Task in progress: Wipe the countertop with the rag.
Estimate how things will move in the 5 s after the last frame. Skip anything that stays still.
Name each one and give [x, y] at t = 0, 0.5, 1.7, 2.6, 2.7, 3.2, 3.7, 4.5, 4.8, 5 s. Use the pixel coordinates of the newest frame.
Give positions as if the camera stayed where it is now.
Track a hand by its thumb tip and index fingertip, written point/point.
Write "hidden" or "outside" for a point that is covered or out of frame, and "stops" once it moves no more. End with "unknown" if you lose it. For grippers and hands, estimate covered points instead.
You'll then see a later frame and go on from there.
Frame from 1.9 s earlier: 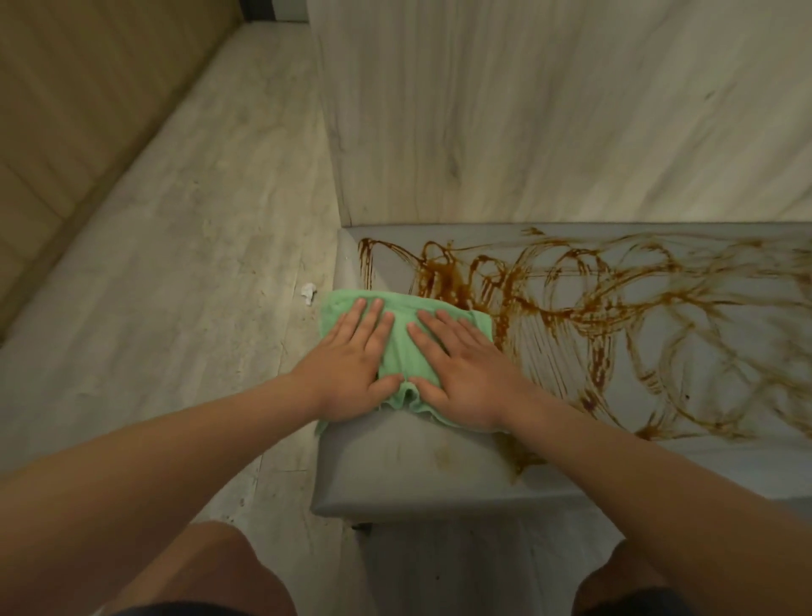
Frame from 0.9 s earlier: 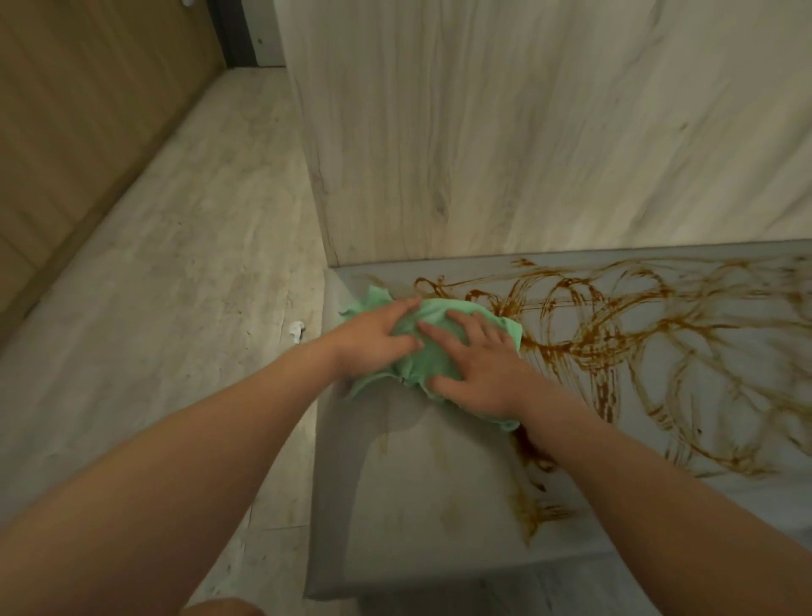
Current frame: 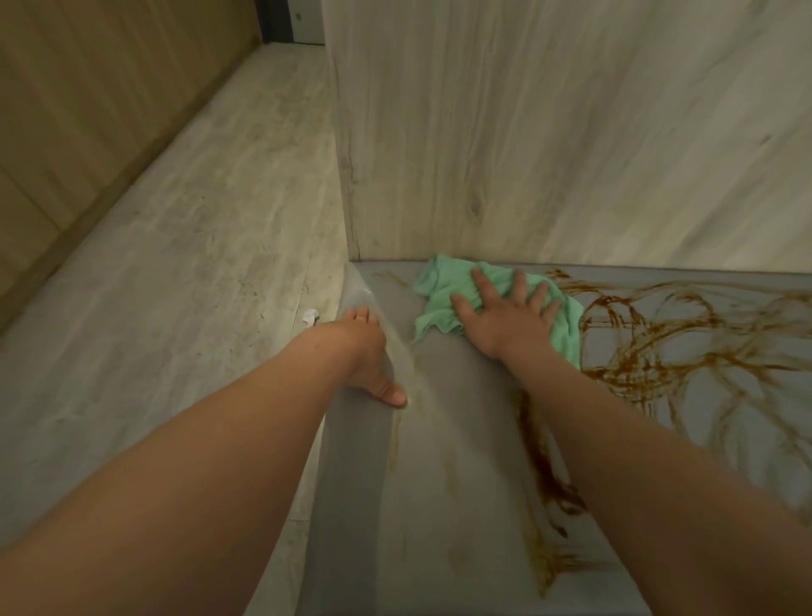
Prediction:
green rag: [497, 307] [511, 392] [559, 463] [679, 465] [640, 455] [596, 377] [551, 311] [623, 434] [615, 457] [613, 457]
left hand: [401, 401]/[373, 310] [403, 396]/[370, 310] [409, 391]/[362, 352] [520, 407]/[491, 355] [541, 433]/[506, 351] [536, 441]/[518, 345] [542, 446]/[512, 365] [528, 436]/[515, 345] [577, 422]/[549, 383] [606, 435]/[568, 410]
right hand: [454, 297]/[479, 270] [486, 422]/[464, 363] [476, 473]/[513, 389] [631, 431]/[686, 392] [589, 443]/[616, 381] [561, 376]/[565, 333] [511, 300]/[534, 273] [593, 434]/[601, 379] [682, 405]/[666, 370] [655, 419]/[639, 397]

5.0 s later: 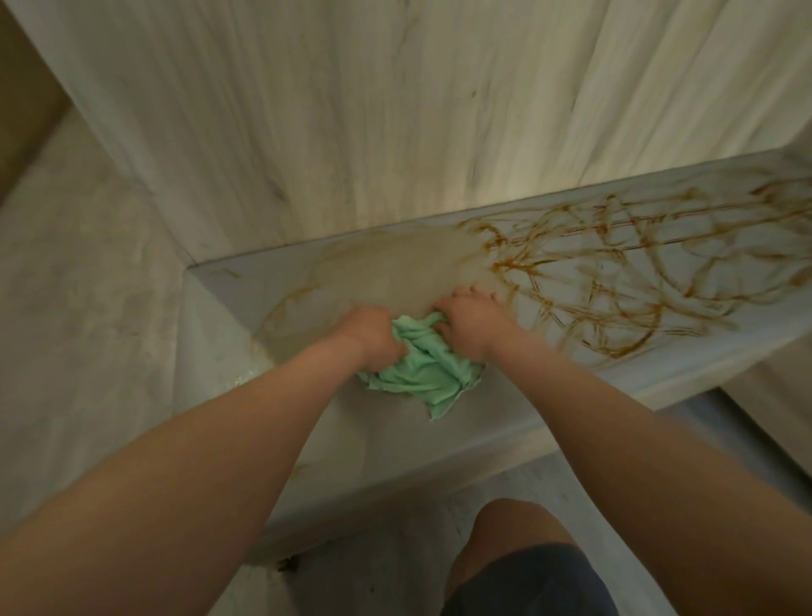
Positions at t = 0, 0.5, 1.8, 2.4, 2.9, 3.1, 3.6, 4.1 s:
green rag: [421, 359] [523, 252] [547, 252] [500, 225] [498, 252] [515, 269] [536, 321] [580, 336]
left hand: [406, 343]/[383, 335] [496, 240]/[487, 225] [452, 347]/[421, 303] [452, 354]/[417, 311] [457, 350]/[421, 307] [459, 350]/[423, 300] [457, 339]/[425, 283] [513, 300]/[506, 283]
right hand: [440, 321]/[436, 310] [604, 236]/[587, 227] [513, 242]/[541, 227] [472, 219]/[496, 205] [477, 252]/[489, 230] [483, 275]/[501, 250] [517, 330]/[533, 297] [581, 350]/[575, 309]

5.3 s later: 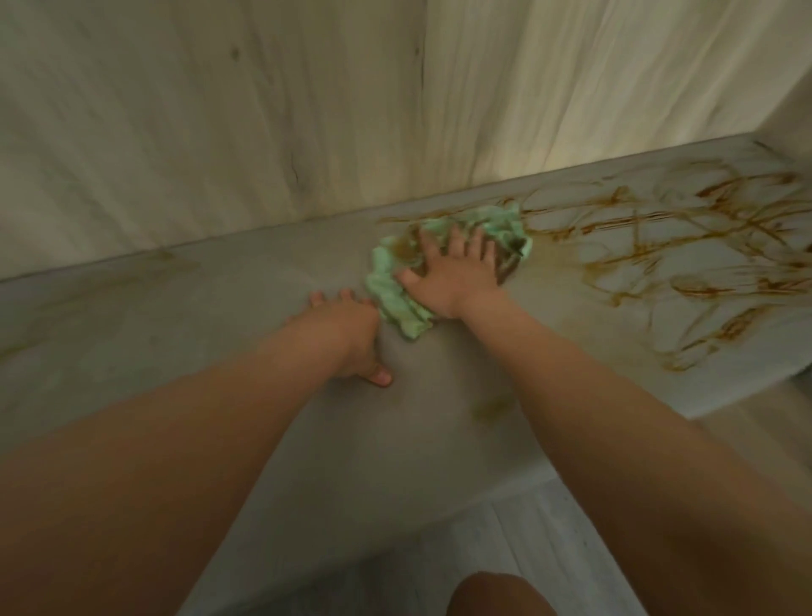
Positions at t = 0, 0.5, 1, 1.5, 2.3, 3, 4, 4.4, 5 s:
green rag: [444, 262] [471, 213] [532, 236] [540, 363] [580, 259] [524, 215] [682, 339] [734, 309] [759, 276]
left hand: [399, 388]/[364, 313] [382, 382]/[360, 297] [383, 381]/[354, 301] [396, 372]/[364, 331] [532, 349]/[489, 272] [524, 350]/[483, 274] [543, 328]/[520, 302] [648, 319]/[613, 250] [675, 320]/[629, 240]
right hand: [399, 269]/[425, 231] [423, 210]/[466, 192] [502, 233]/[531, 215] [537, 380]/[532, 324] [544, 256]/[556, 221] [513, 212]/[521, 186] [654, 325]/[699, 306] [697, 287]/[759, 282] [713, 259]/[772, 253]

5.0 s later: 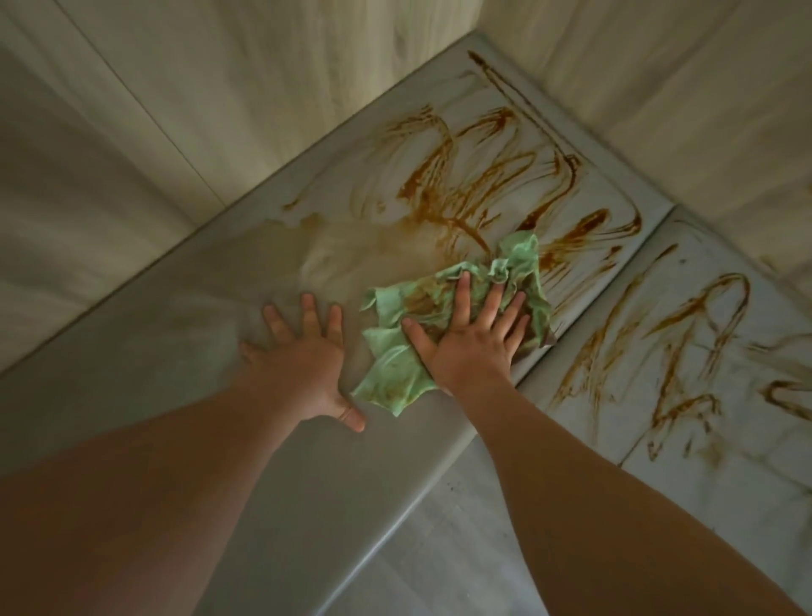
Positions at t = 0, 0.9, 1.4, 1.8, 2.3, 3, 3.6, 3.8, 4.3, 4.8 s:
green rag: [454, 318] [447, 318] [545, 231] [510, 266] [522, 205] [499, 165] [404, 185] [460, 166] [488, 115] [451, 82]
left hand: [370, 427]/[328, 302] [345, 357]/[330, 314] [417, 310]/[347, 233] [416, 311]/[346, 234] [417, 313]/[343, 240] [416, 310]/[341, 240] [413, 310]/[343, 245] [412, 309]/[343, 239] [401, 305]/[341, 242] [407, 308]/[342, 243]
right hand: [407, 318]/[470, 272] [404, 317]/[466, 268] [507, 239]/[542, 190] [486, 320]/[482, 265] [481, 229]/[499, 188] [458, 183]/[480, 142] [392, 223]/[374, 187] [452, 193]/[459, 147] [465, 124]/[494, 78] [418, 93]/[454, 56]

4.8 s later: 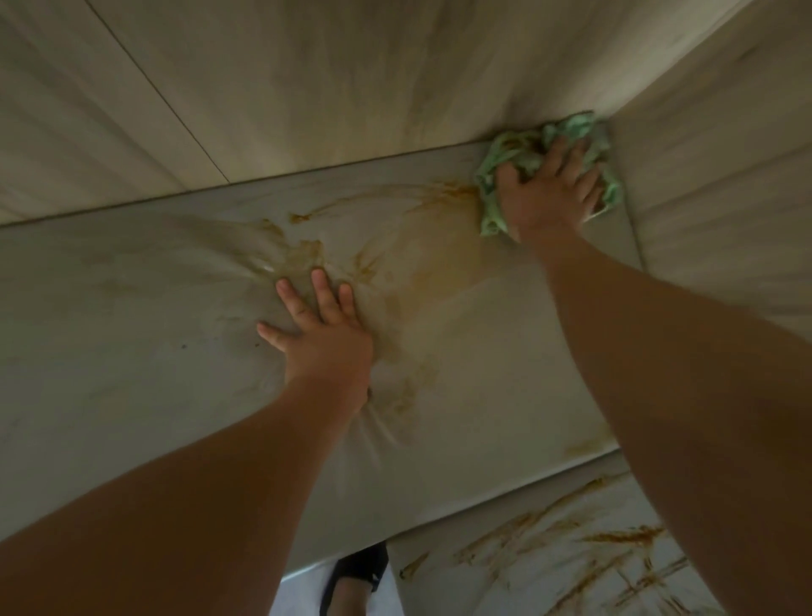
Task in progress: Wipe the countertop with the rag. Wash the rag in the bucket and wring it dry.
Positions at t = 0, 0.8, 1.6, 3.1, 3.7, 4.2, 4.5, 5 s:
green rag: [546, 171] [424, 212] [215, 387] [206, 376] outside outside outside hidden
left hand: [366, 382]/[336, 282] [350, 387]/[334, 310] [33, 445]/[63, 421] outside outside outside outside unknown
right hand: [504, 165]/[565, 143] [370, 210]/[442, 181] [198, 409]/[246, 336] [188, 420]/[217, 371] outside outside outside unknown

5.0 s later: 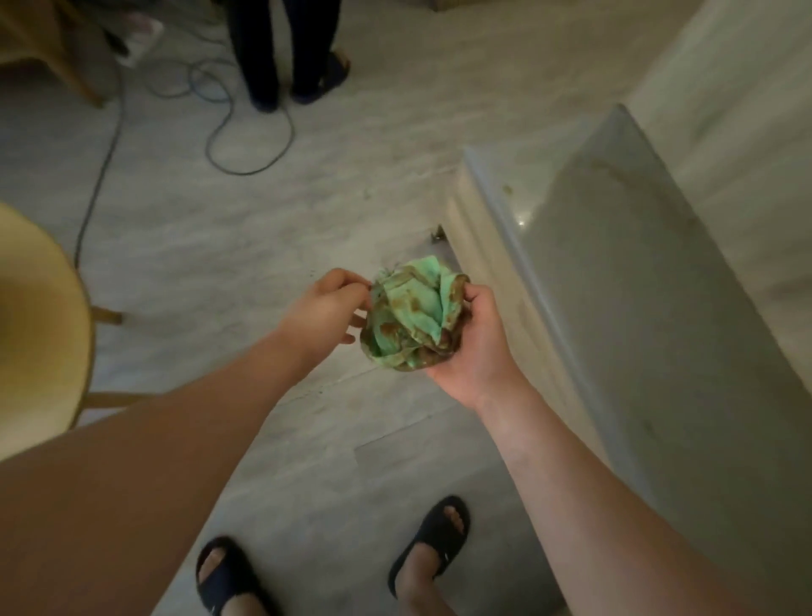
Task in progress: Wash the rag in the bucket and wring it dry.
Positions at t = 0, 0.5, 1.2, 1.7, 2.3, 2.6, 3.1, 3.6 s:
green rag: [414, 312] outside outside outside outside outside outside outside
left hand: [368, 295]/[377, 291] outside outside outside outside outside outside outside
right hand: [458, 290]/[403, 281] outside outside outside outside outside outside outside

